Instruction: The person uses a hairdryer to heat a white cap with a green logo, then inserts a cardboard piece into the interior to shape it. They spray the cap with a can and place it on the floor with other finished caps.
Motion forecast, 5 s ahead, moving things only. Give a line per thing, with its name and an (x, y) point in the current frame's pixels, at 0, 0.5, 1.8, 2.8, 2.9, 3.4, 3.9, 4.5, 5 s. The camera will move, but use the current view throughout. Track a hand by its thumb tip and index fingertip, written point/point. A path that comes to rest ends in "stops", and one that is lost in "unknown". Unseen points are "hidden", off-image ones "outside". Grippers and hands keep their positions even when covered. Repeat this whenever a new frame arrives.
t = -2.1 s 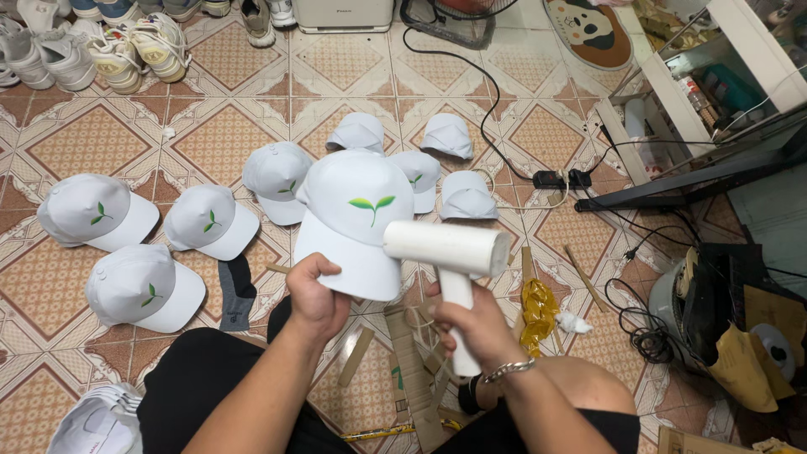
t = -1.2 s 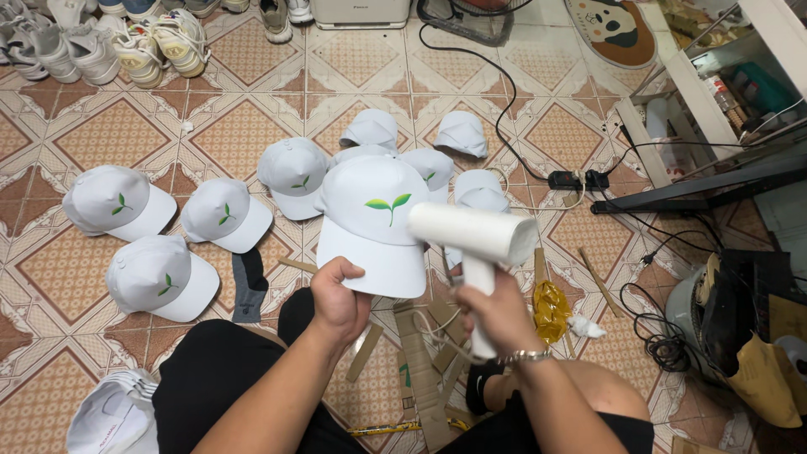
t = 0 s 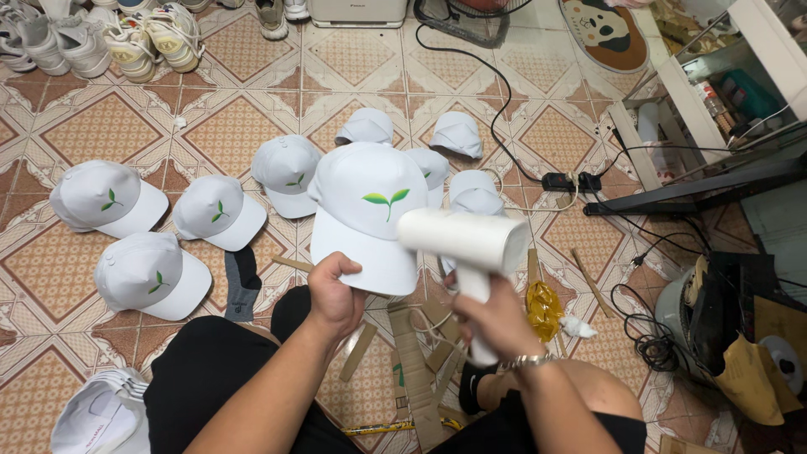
white cap with green sprout logo: (366, 217) (364, 218) (366, 213) (370, 209) (372, 211) (379, 214) (385, 223) (385, 229) (380, 224)
white handheld hairdryer: (465, 250) (455, 253) (462, 249) (459, 246) (466, 237) (453, 252) (469, 228) (464, 234) (458, 242)
left hand: (352, 264)/(368, 239) (346, 262)/(362, 240) (347, 254)/(366, 229) (383, 273)/(382, 244) (385, 274)/(383, 241) (387, 284)/(390, 239) (385, 287)/(389, 246) (382, 293)/(389, 253) (381, 289)/(392, 241)
right hand: (449, 302)/(452, 286) (448, 302)/(450, 270) (454, 303)/(456, 270) (449, 293)/(456, 272) (449, 291)/(455, 277) (448, 295)/(451, 271) (457, 283)/(459, 266) (465, 289)/(462, 256) (463, 291)/(467, 247)

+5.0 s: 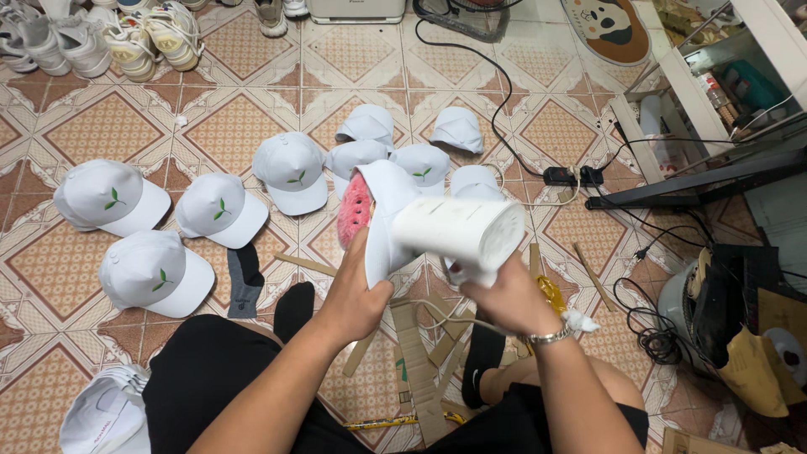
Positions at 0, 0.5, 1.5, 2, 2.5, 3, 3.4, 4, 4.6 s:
white handheld hairdryer: (462, 235) (459, 239) (466, 231) (491, 206) (473, 231) (490, 210) (488, 214) (495, 210) (474, 234)
left hand: (385, 282)/(395, 235) (385, 279)/(386, 222) (369, 284)/(380, 250) (370, 290)/(378, 235) (381, 302)/(371, 287) (366, 290)/(376, 245) (371, 293)/(379, 249) (364, 297)/(377, 241) (369, 288)/(370, 239)
right hand: (467, 283)/(470, 239) (462, 289)/(461, 246) (474, 282)/(468, 253) (479, 266)/(474, 259) (483, 280)/(474, 251) (480, 274)/(475, 260) (481, 276)/(478, 261) (483, 273)/(480, 261) (481, 291)/(476, 264)

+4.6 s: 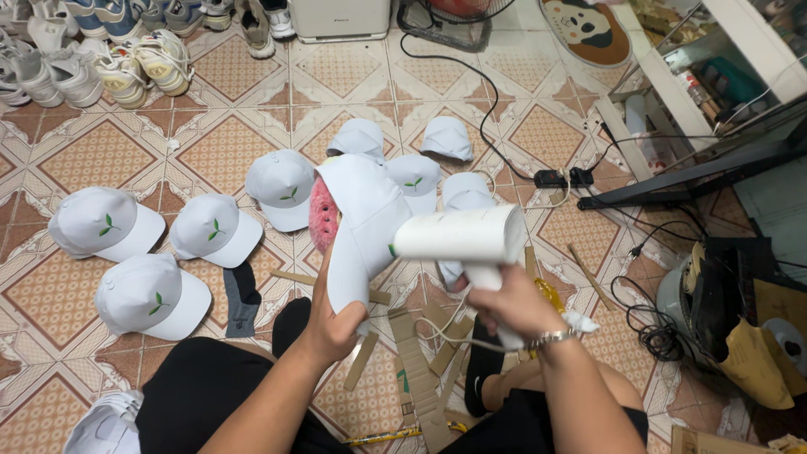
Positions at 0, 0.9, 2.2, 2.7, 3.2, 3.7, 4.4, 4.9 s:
white cap with green sprout logo: (362, 228) (366, 253) (360, 253) (358, 246) (351, 239) (352, 225) (350, 219) (378, 216)
white handheld hairdryer: (463, 242) (469, 250) (471, 254) (484, 235) (455, 261) (444, 259) (441, 260) (520, 227)
left hand: (361, 300)/(359, 252) (337, 286)/(363, 253) (315, 298)/(346, 251) (312, 296)/(344, 246) (305, 288)/(335, 236) (318, 281)/(339, 231) (323, 278)/(345, 231) (356, 290)/(360, 279)
right hand: (473, 298)/(467, 271) (471, 298)/(468, 275) (478, 301)/(476, 284) (478, 298)/(475, 280) (454, 307)/(455, 285) (422, 309)/(425, 302) (428, 309)/(426, 295) (494, 279)/(496, 269)

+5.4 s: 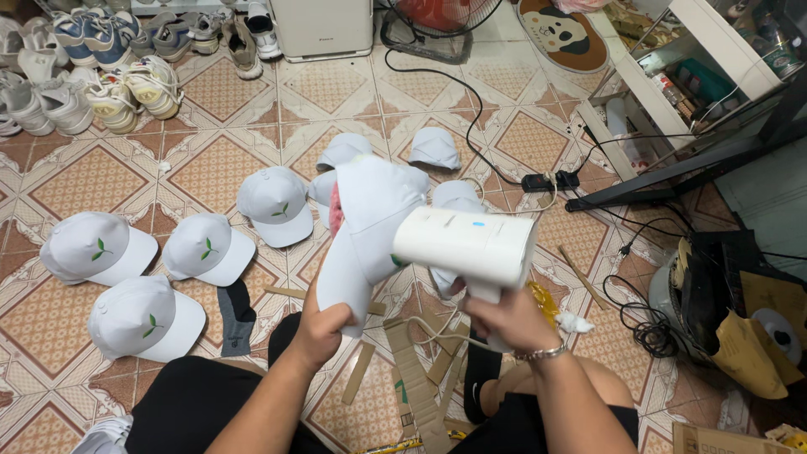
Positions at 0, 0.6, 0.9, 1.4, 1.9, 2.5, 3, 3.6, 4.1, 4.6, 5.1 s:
white cap with green sprout logo: (372, 233) (418, 271) (410, 299) (421, 309) (419, 323) (356, 252) (343, 238) (329, 232) (329, 237) (331, 242) (352, 250)
white handheld hairdryer: (468, 252) (531, 209) (509, 219) (509, 222) (486, 222) (520, 213) (442, 256) (436, 261) (427, 273) (437, 256) (458, 246)
left hand: (341, 310)/(357, 254) (354, 301)/(387, 271) (386, 292)/(387, 269) (389, 292)/(406, 282) (387, 295)/(411, 283) (328, 252)/(338, 231) (336, 250)/(341, 231) (330, 251)/(333, 233) (323, 253)/(331, 235) (330, 257)/(337, 241) (338, 255)/(348, 241)
right hand: (468, 302)/(465, 269) (496, 236)/(487, 231) (474, 251)/(471, 240) (475, 258)/(483, 253) (463, 259)/(464, 259) (478, 240)/(474, 246) (419, 299)/(431, 294) (420, 314)/(428, 303) (419, 318)/(427, 306) (421, 305)/(433, 296) (442, 304)/(455, 285)

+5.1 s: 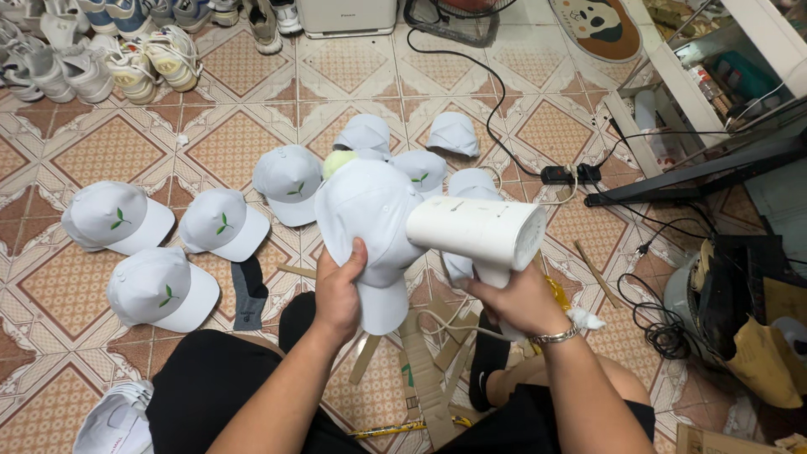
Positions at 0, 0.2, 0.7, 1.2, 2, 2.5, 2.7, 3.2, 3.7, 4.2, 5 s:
white cap with green sprout logo: (372, 236) (371, 240) (373, 241) (372, 243) (369, 243) (353, 234) (341, 226) (368, 231) (370, 227) (375, 229) (387, 245)
white handheld hairdryer: (478, 237) (458, 274) (477, 245) (470, 244) (522, 226) (448, 260) (453, 252) (467, 257) (476, 242) (462, 262) (524, 224)
left hand: (358, 240)/(368, 227) (360, 240)/(371, 228) (364, 243)/(372, 232) (364, 244)/(372, 231) (330, 229)/(352, 212) (338, 243)/(338, 222) (341, 247)/(343, 225) (346, 242)/(370, 232) (369, 242)/(394, 267) (367, 246)/(390, 264) (369, 240)/(384, 231)
right hand: (459, 295)/(473, 276) (462, 309)/(463, 265) (471, 298)/(476, 257) (466, 298)/(464, 262) (494, 273)/(507, 261) (434, 305)/(442, 274) (428, 307)/(437, 301) (448, 303)/(459, 291) (466, 301)/(471, 268) (467, 302)/(471, 251) (498, 265)/(507, 248)

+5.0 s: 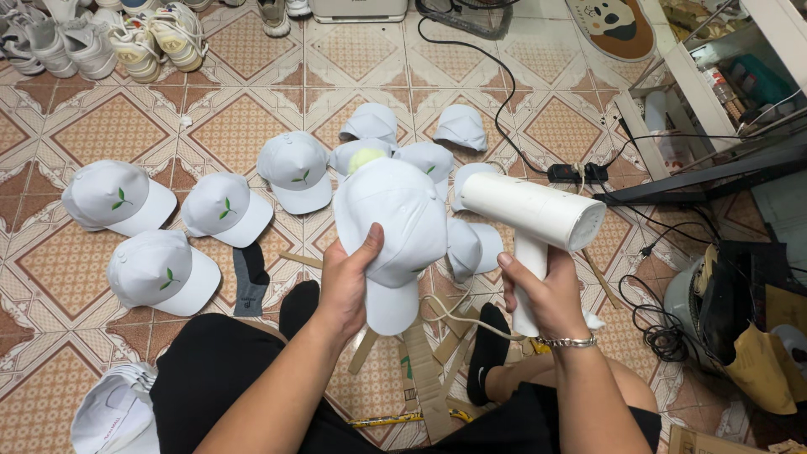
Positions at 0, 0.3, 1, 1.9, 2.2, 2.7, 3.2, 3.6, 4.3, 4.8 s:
white cap with green sprout logo: (391, 236) (386, 224) (390, 225) (398, 231) (403, 231) (399, 232) (403, 233) (400, 232) (411, 249) (413, 277)
white handheld hairdryer: (532, 221) (508, 233) (477, 244) (487, 235) (493, 226) (476, 243) (495, 225) (487, 231) (544, 208) (532, 219)
left hand: (374, 229)/(388, 221) (371, 225)/(389, 223) (372, 237)/(394, 239) (374, 241)/(396, 241) (381, 242)/(401, 245) (387, 246)/(402, 254) (388, 248)/(400, 260) (381, 247)/(400, 248) (361, 229)/(396, 229) (353, 213)/(399, 212)
right hand: (503, 260)/(512, 244) (492, 277)/(498, 250) (471, 279)/(476, 253) (476, 276)/(487, 252) (478, 271)/(490, 262) (474, 280)/(481, 251) (479, 273)/(488, 273) (479, 277)/(490, 259) (519, 241)/(531, 239) (499, 239)/(484, 228)

